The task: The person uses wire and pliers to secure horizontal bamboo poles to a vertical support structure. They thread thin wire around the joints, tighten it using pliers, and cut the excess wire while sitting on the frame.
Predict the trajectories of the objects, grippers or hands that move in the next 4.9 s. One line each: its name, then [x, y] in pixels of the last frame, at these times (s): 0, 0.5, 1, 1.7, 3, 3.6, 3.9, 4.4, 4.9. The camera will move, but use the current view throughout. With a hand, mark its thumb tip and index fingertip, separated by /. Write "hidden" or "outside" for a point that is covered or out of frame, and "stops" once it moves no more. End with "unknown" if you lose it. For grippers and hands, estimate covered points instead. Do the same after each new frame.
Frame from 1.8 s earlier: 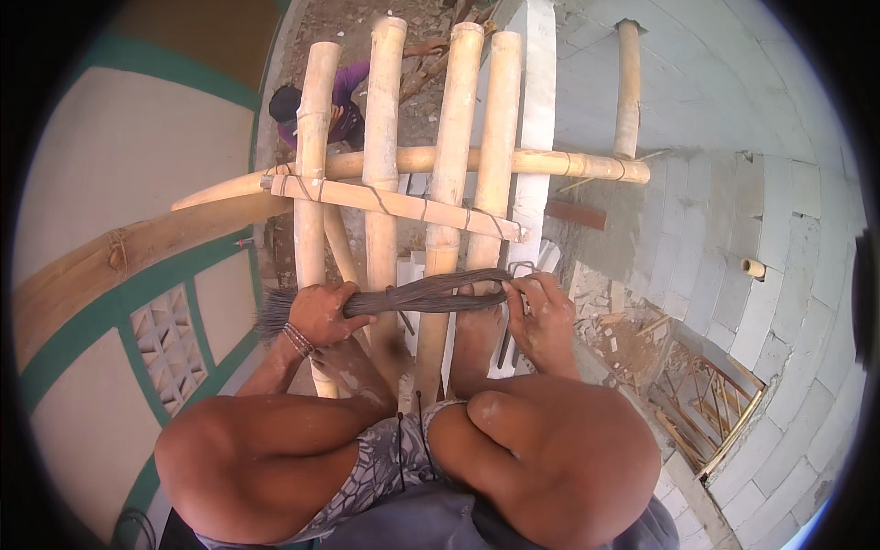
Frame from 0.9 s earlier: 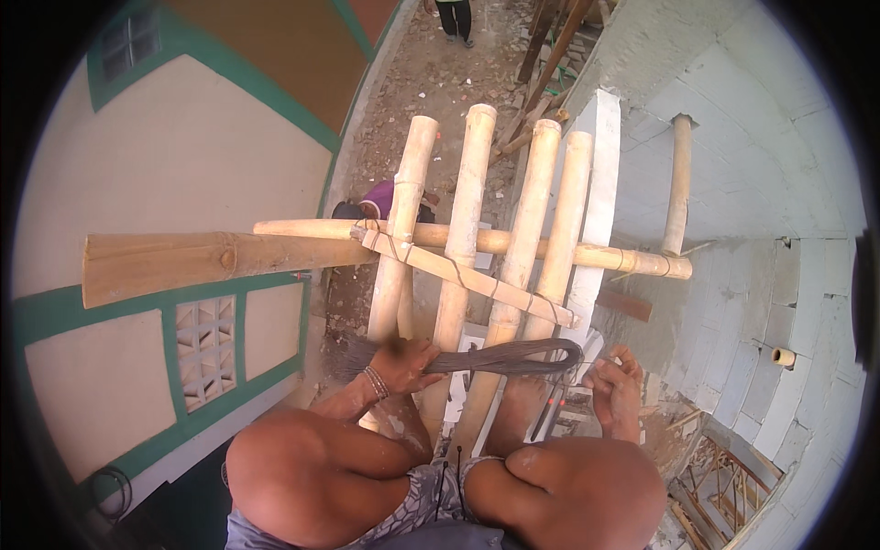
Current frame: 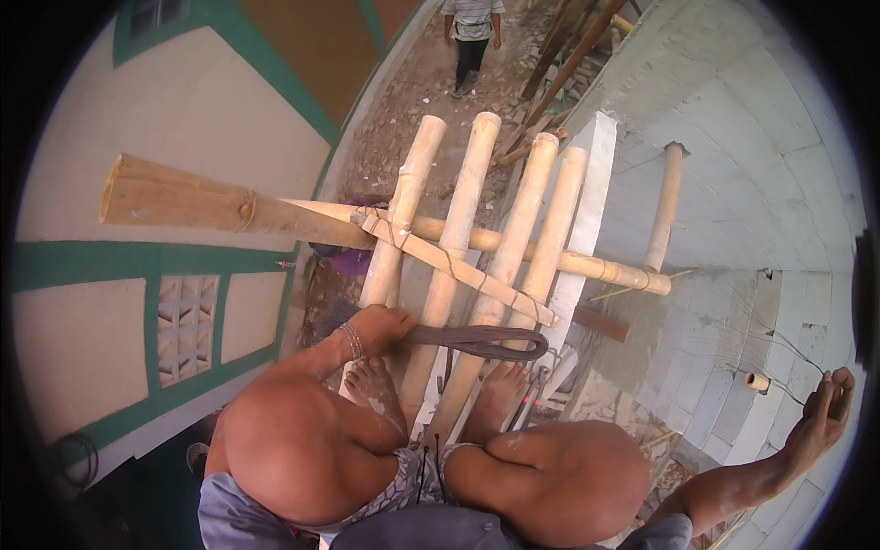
thin length of tie wire: [787, 364] [642, 266] [593, 205] [600, 184] [543, 262] [495, 270] [502, 264] [498, 268] [493, 272]
left hand: [411, 348]/[406, 328] [560, 317]/[577, 235] [472, 197]/[459, 193] [543, 154]/[533, 146] [506, 222]/[523, 215] [513, 218]/[506, 215] [507, 213]/[505, 216] [487, 236]/[479, 237] [492, 239]/[481, 238]
right hand: [829, 379]/[834, 375] [641, 327]/[646, 324] [675, 257]/[674, 256] [649, 239]/[642, 227] [573, 319]/[573, 320] [509, 289]/[514, 292] [492, 279]/[496, 280] [473, 264]/[475, 272] [479, 269]/[481, 273]

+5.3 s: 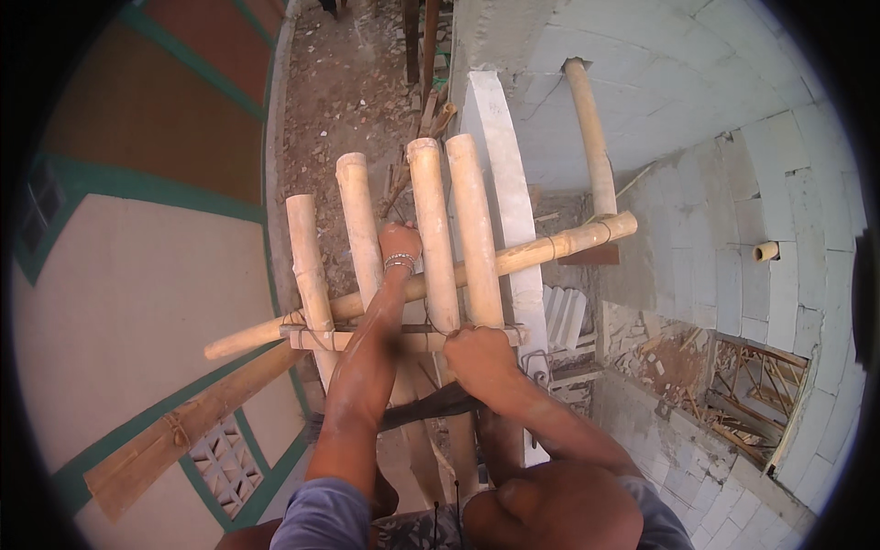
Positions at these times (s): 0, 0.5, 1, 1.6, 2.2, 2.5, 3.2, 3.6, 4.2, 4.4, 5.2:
thin length of tie wire: [435, 319] [428, 300] [448, 265] [500, 220] [462, 238] [453, 254] [432, 253] [438, 264] [436, 273] [428, 267] [456, 300]
left hand: [411, 223]/[405, 230] [417, 271]/[416, 275] [438, 299]/[437, 285] [439, 304]/[437, 286] [436, 300]/[435, 285] [438, 297]/[436, 279] [435, 295]/[429, 276] [433, 295]/[429, 280] [426, 303]/[426, 286] [430, 303]/[431, 287] [439, 296]/[444, 292]
right hand: [458, 358]/[460, 354] [451, 315]/[454, 311] [472, 254]/[478, 250] [583, 171]/[581, 158] [481, 181]/[488, 185] [452, 212]/[455, 210] [453, 261]/[454, 252] [469, 247]/[461, 242] [457, 259]/[432, 232] [440, 246]/[428, 238] [449, 258]/[453, 253]

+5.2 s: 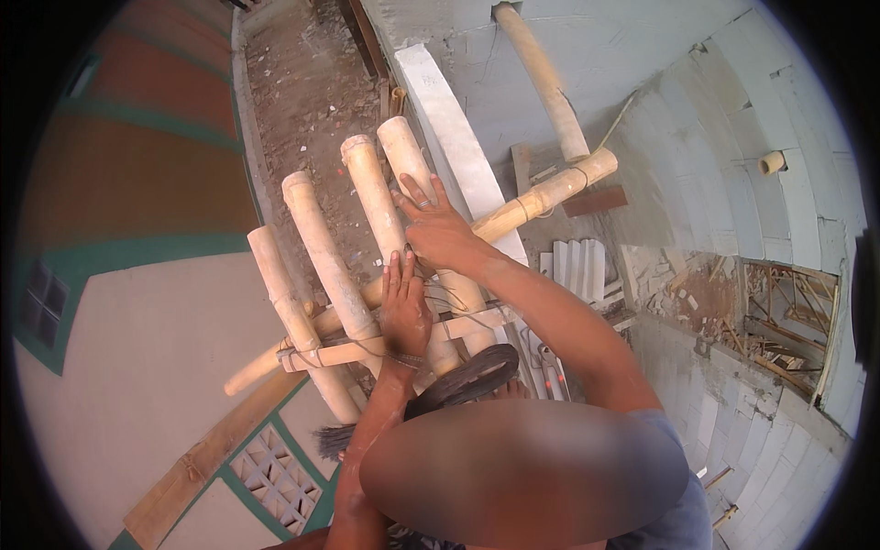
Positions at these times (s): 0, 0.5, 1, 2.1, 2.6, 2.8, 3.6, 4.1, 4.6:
thin length of tie wire: [435, 289] [442, 305] [442, 322] [436, 295] [433, 288] [436, 288] [431, 293] [440, 301] [439, 301]
left hand: [415, 289]/[418, 285] [409, 283]/[416, 272] [404, 289]/[414, 281] [410, 291]/[417, 284] [415, 282]/[418, 280] [412, 278]/[417, 277] [406, 303]/[408, 294] [415, 308]/[414, 296] [421, 311]/[413, 298]
right hand: [418, 247]/[422, 241] [427, 254]/[418, 243] [452, 294]/[451, 283] [427, 297]/[420, 291] [458, 297]/[454, 293] [433, 275]/[429, 272] [430, 265]/[427, 264] [441, 268]/[436, 272] [441, 272]/[437, 274]

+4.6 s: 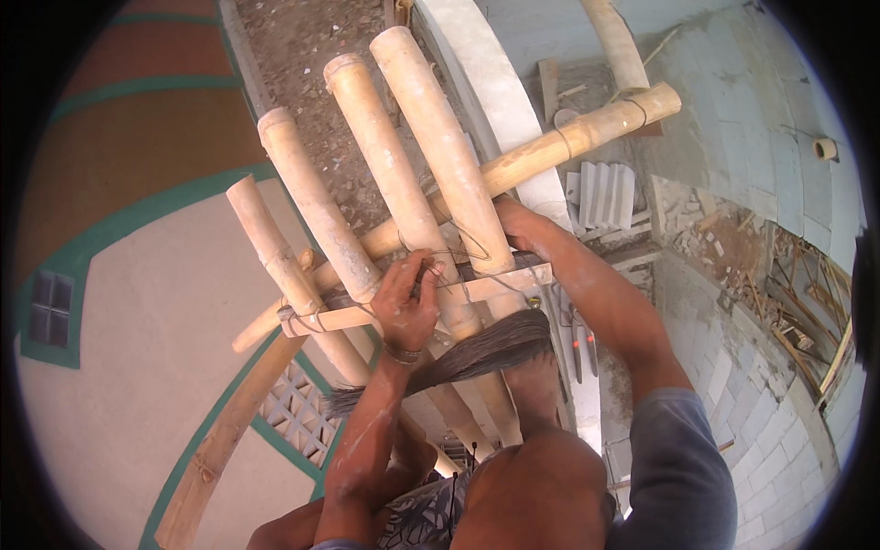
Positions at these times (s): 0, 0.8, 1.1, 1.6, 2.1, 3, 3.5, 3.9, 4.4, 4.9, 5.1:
thin length of tie wire: [458, 247] [458, 240] [454, 236] [455, 231] [453, 231] [444, 222] [430, 218] [415, 226] [419, 222] [416, 223] [433, 249]
left hand: [436, 265]/[425, 250] [464, 284]/[429, 248] [467, 281]/[428, 248] [457, 258]/[431, 248] [442, 247]/[431, 242] [435, 239]/[429, 235] [404, 238]/[403, 231] [365, 212]/[376, 212] [344, 168]/[363, 172] [365, 150]/[357, 159] [431, 198]/[389, 178]
right hand: [461, 210]/[456, 209] [460, 213]/[455, 215] [457, 222]/[450, 223] [456, 230]/[451, 228] [461, 232]/[453, 229] [463, 256]/[456, 244] [457, 255]/[457, 244] [418, 323]/[420, 320] [483, 298]/[480, 299] [461, 301]/[465, 312] [438, 340]/[446, 344]

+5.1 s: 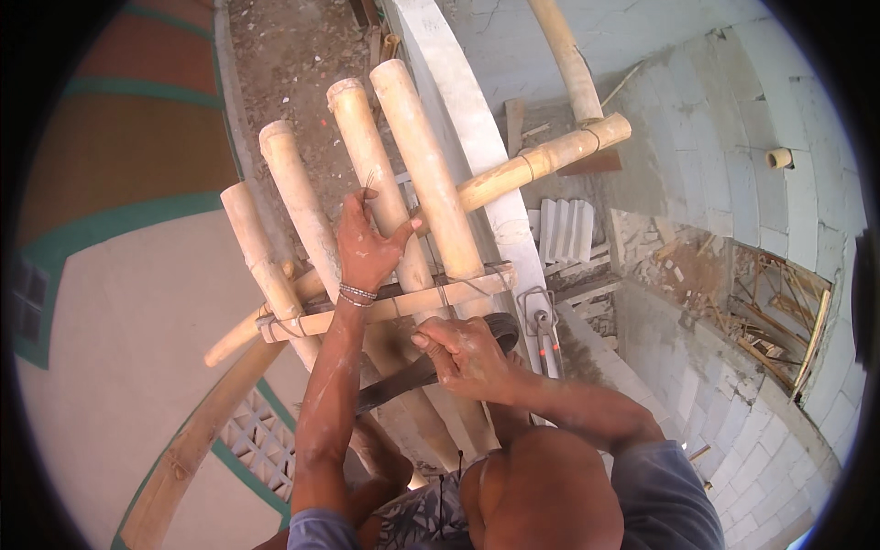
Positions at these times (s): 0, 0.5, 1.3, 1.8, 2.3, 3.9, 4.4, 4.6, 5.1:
thin length of tie wire: [413, 254] [437, 258] [417, 282] [418, 279] [416, 270] [408, 283] [410, 225] [405, 225] [397, 228]
left hand: [410, 213]/[373, 194] [407, 212]/[376, 194] [408, 209]/[376, 192] [406, 211]/[374, 195] [405, 207]/[374, 191] [399, 210]/[367, 194] [382, 197]/[366, 195] [351, 200]/[366, 211] [349, 213]/[364, 226]
right hand: [418, 334]/[425, 338] [543, 256]/[486, 270] [442, 290]/[436, 284] [444, 302]/[442, 301] [430, 301]/[432, 287] [432, 314]/[433, 312] [423, 321]/[436, 336] [421, 314]/[433, 329] [425, 329]/[430, 337]

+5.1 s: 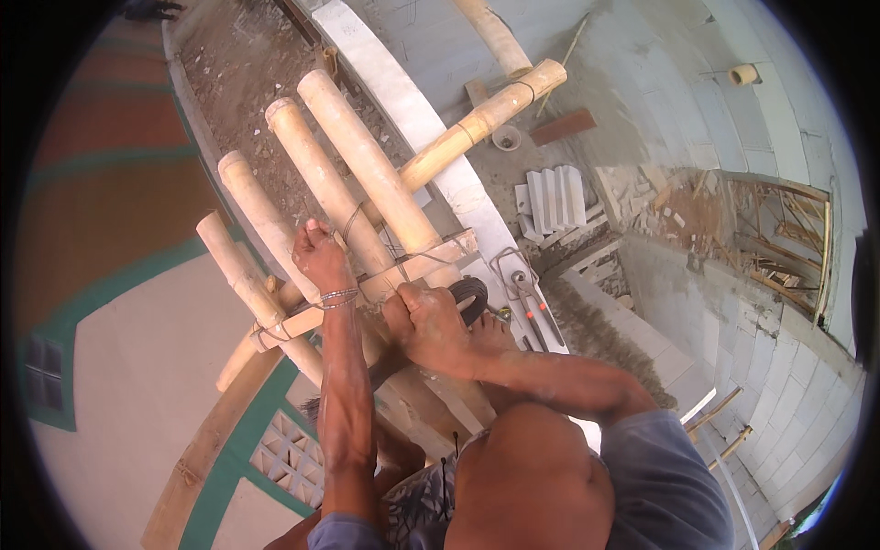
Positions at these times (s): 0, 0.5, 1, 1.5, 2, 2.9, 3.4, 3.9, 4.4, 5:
thin length of tie wire: [352, 220] [346, 215] [341, 210] [350, 221] [349, 213] [385, 178] [367, 197] [364, 212] [364, 217] [372, 188]
left hand: [312, 218]/[329, 227] [356, 227]/[365, 224] [348, 210]/[357, 220] [340, 220]/[346, 220] [340, 212]/[343, 217] [382, 193]/[377, 192] [344, 179]/[354, 177] [365, 225]/[360, 216] [361, 228]/[359, 220] [362, 215]/[357, 218]
right hand: [388, 307]/[397, 315] [260, 228]/[290, 232] [363, 212]/[370, 208] [401, 215]/[398, 208] [372, 220]/[372, 213] [371, 250]/[375, 249] [368, 232]/[368, 224] [380, 219]/[375, 207] [371, 224]/[379, 226] [535, 306]/[553, 283]

